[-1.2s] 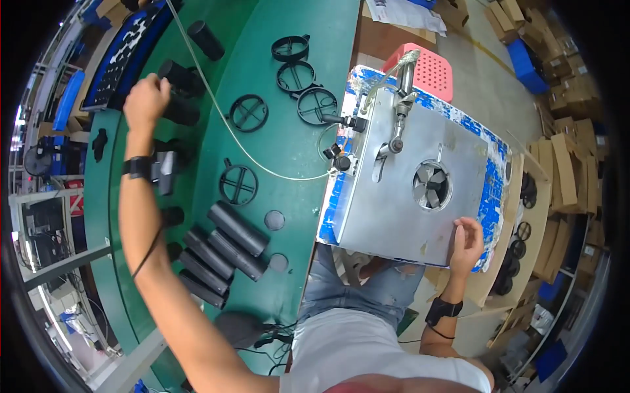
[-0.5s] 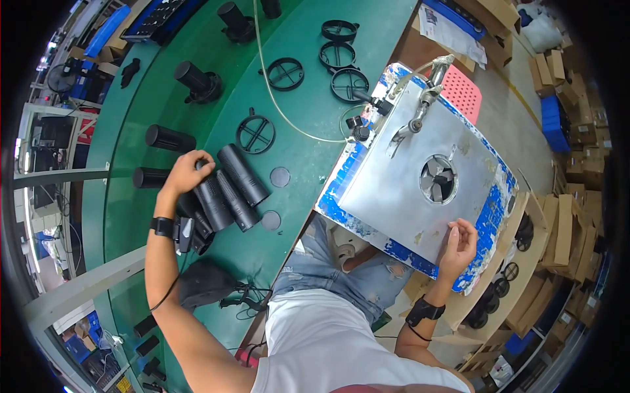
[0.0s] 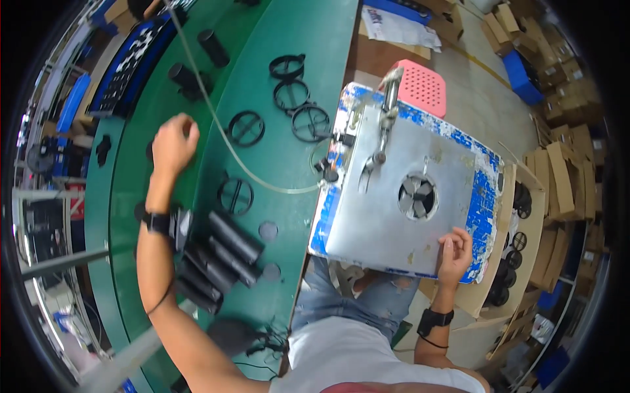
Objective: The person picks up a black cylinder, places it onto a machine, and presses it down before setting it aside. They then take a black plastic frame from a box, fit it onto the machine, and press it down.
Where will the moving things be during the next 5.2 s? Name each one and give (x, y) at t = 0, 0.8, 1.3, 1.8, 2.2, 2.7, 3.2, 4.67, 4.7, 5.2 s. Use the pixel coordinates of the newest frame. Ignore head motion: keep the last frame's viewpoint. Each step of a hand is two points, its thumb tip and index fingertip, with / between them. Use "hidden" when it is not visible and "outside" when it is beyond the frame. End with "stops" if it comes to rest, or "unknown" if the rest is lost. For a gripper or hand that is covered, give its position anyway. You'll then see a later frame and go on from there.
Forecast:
black plastic cylinder: (214, 48) (207, 58) (191, 273) (217, 252) (218, 244) stops
black plastic cylinder: (152, 230) (152, 230) (152, 230) (152, 230) (152, 230) (152, 230) (150, 217) (195, 301) (196, 301) (202, 297)
black plastic cylinder: (150, 268) (150, 268) (150, 268) (150, 268) (150, 268) hidden hidden (194, 305) (196, 305) (206, 306)
left hand: (190, 126)/(186, 126) (199, 51)/(192, 41) (156, 247)/(156, 231) (195, 226)/(196, 211) (174, 216)/(161, 205) (161, 177)/(129, 173) (160, 176)/(139, 176) (174, 255)/(174, 261) (175, 254)/(173, 258) (177, 261)/(181, 256)
right hand: (448, 239)/(454, 229) (444, 239)/(453, 229) (439, 229)/(444, 217) (436, 227)/(441, 215) (438, 226)/(443, 214) (440, 228)/(445, 217) (441, 227)/(446, 216) (440, 225)/(444, 213) stops

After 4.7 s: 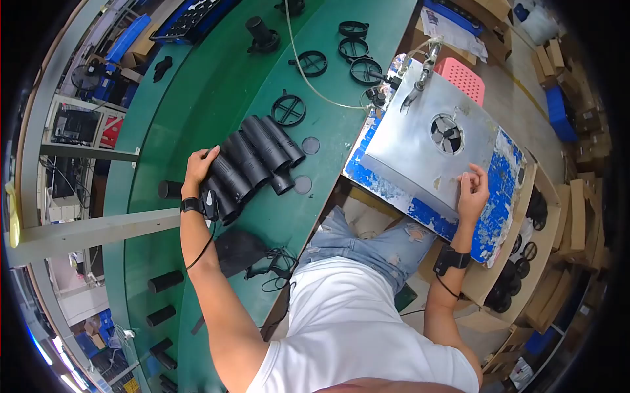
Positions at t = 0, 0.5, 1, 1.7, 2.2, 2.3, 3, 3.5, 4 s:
black plastic cylinder: (220, 197) (229, 205) (238, 216) (238, 216) hidden hidden hidden hidden hidden
left hand: (218, 150)/(213, 158) (218, 157)/(219, 162) (218, 164)/(217, 172) (215, 171)/(217, 167) (261, 181)/(255, 169) (297, 203)/(292, 193) (296, 201)/(298, 198) (305, 206)/(306, 205) (309, 213)/(307, 209)
right hand: (466, 176)/(471, 167) (468, 173)/(472, 165) (467, 172)/(472, 164) (457, 171)/(459, 170) (490, 240)/(494, 240) (499, 258)/(502, 260) (482, 278)/(499, 278) (478, 286)/(497, 283) (489, 282)/(505, 293)

